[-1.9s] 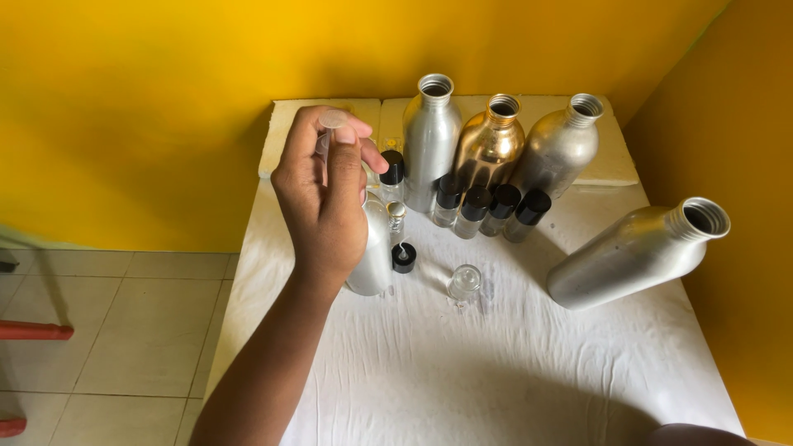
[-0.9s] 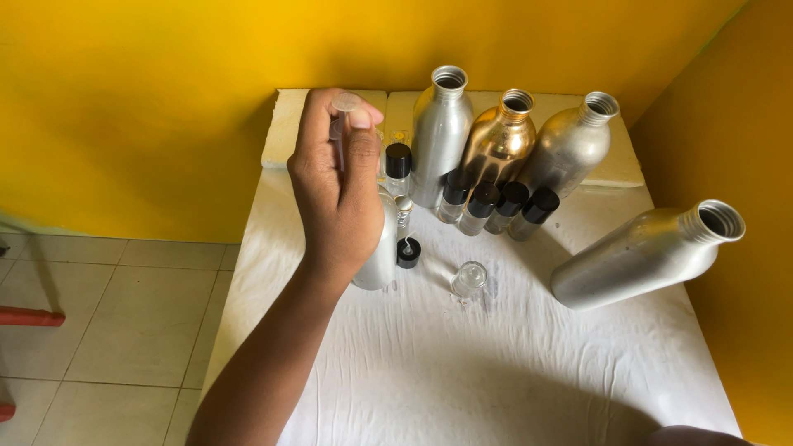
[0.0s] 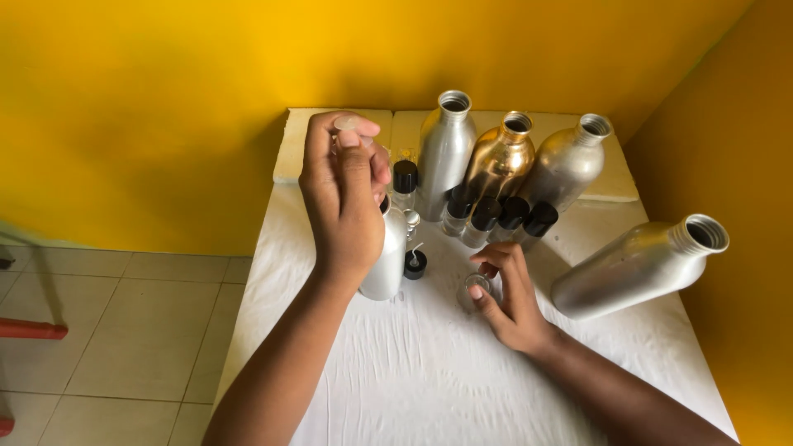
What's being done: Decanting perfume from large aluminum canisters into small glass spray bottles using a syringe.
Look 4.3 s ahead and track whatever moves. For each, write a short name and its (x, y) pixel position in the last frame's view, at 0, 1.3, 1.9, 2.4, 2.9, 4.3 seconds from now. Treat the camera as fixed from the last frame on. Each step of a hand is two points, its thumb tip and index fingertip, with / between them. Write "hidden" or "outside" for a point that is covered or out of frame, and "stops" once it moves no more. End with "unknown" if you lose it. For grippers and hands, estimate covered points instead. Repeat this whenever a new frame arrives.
clear plastic syringe with green needle hub: (343, 136) (343, 129) (266, 281) (436, 244) (451, 248) (467, 261)
left hand: (350, 133)/(376, 136) (334, 133)/(361, 93) (177, 260)/(301, 308) (430, 210)/(449, 262) (450, 213)/(465, 265) (478, 220)/(476, 276)
right hand: (476, 283)/(474, 256) (451, 307)/(454, 271) (455, 311)/(453, 283) stops

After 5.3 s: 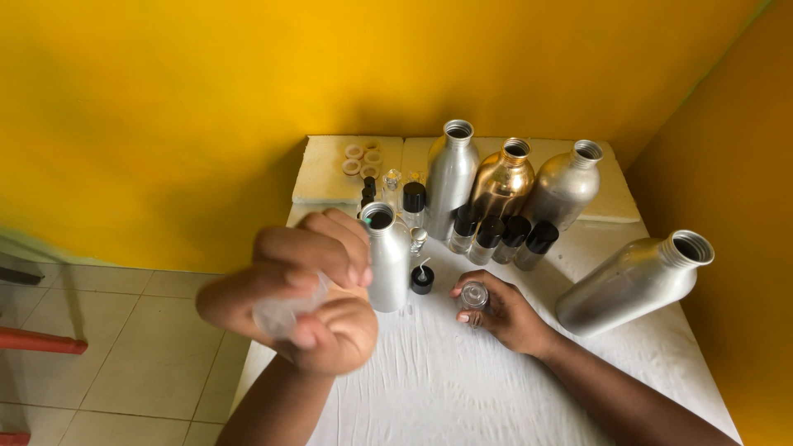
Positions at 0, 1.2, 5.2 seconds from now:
clear plastic syringe with green needle hub: (295, 304) (348, 164) hidden
left hand: (313, 310)/(296, 271) (355, 161)/(379, 147) unknown

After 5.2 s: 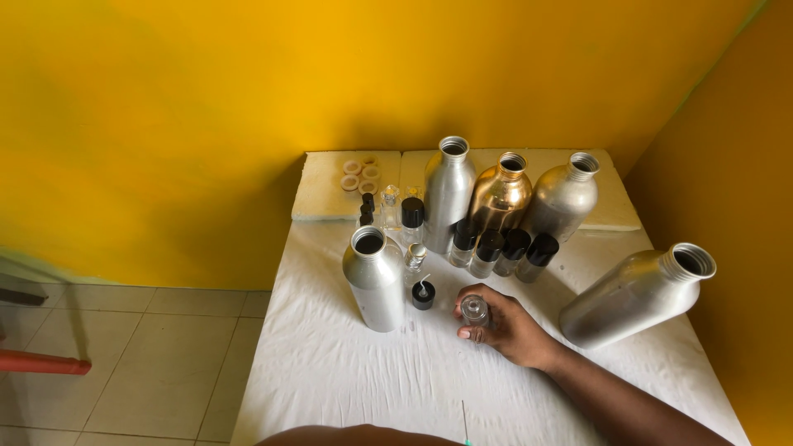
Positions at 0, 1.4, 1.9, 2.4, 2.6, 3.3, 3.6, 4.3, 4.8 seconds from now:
clear plastic syringe with green needle hub: hidden hidden hidden (444, 374) (368, 326) (429, 252) (417, 245) (434, 262) (431, 263)

